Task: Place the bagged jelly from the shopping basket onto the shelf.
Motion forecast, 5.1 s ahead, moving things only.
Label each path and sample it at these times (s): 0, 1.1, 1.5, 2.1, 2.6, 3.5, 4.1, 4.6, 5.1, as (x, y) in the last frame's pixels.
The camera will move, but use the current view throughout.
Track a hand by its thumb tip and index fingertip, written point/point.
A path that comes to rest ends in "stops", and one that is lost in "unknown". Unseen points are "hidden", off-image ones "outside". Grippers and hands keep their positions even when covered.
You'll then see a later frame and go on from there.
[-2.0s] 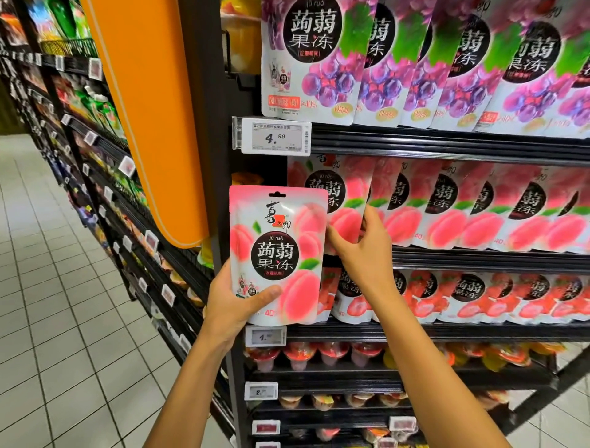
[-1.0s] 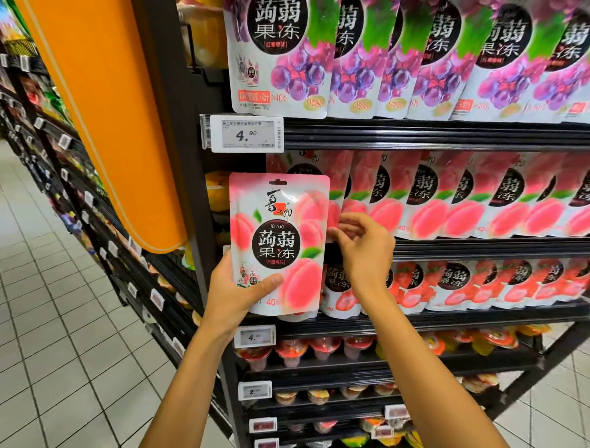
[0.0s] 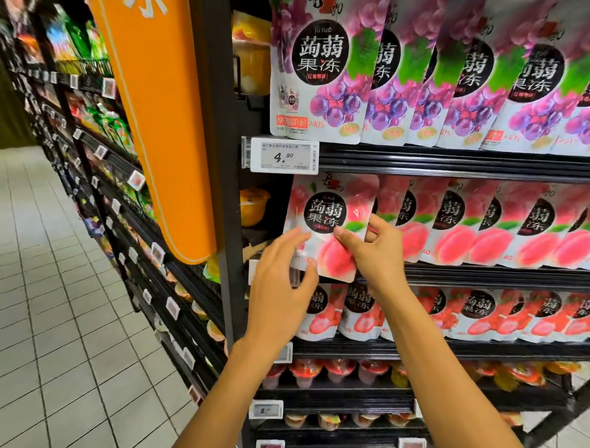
pink peach jelly pouch: (327, 222) (301, 211) stops
left hand: (313, 261)/(310, 232) (311, 274)/(294, 233) (319, 278)/(303, 238) (331, 272)/(309, 235) (379, 281)/(370, 243) (431, 295)/(427, 257) (473, 297)/(471, 258) (506, 291)/(499, 254) (541, 295)/(540, 259)
right hand: (336, 230)/(340, 224) (331, 243)/(336, 240) (363, 249)/(363, 250) (390, 244)/(390, 246) (422, 243)/(423, 243) (471, 245)/(470, 246) (506, 243)/(503, 245) (554, 251)/(554, 251) (569, 254)/(570, 253)

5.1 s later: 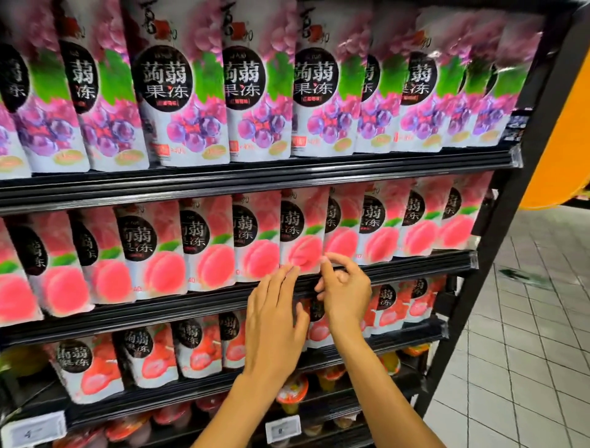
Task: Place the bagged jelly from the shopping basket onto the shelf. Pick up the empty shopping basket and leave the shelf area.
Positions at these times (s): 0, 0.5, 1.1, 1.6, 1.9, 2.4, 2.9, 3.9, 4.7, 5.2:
left hand: (298, 306)/(295, 267) (313, 303)/(311, 263) (330, 301)/(328, 263) (337, 298)/(335, 262) (340, 300)/(339, 263) (338, 306)/(339, 271) (310, 359)/(315, 341) outside outside outside
right hand: (326, 256)/(324, 256) (352, 248)/(353, 249) (393, 244)/(396, 241) (404, 243)/(399, 242) (405, 243)/(400, 243) (404, 247)/(402, 242) (377, 319)/(372, 321) outside outside outside

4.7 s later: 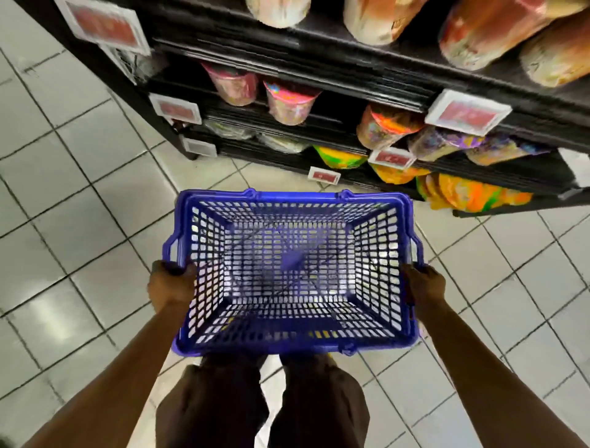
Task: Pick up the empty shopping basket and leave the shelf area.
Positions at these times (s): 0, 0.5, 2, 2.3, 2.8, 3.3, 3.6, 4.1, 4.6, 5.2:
left hand: (192, 264)/(178, 269) outside unknown
right hand: (399, 265)/(404, 275) (506, 278)/(516, 286) unknown

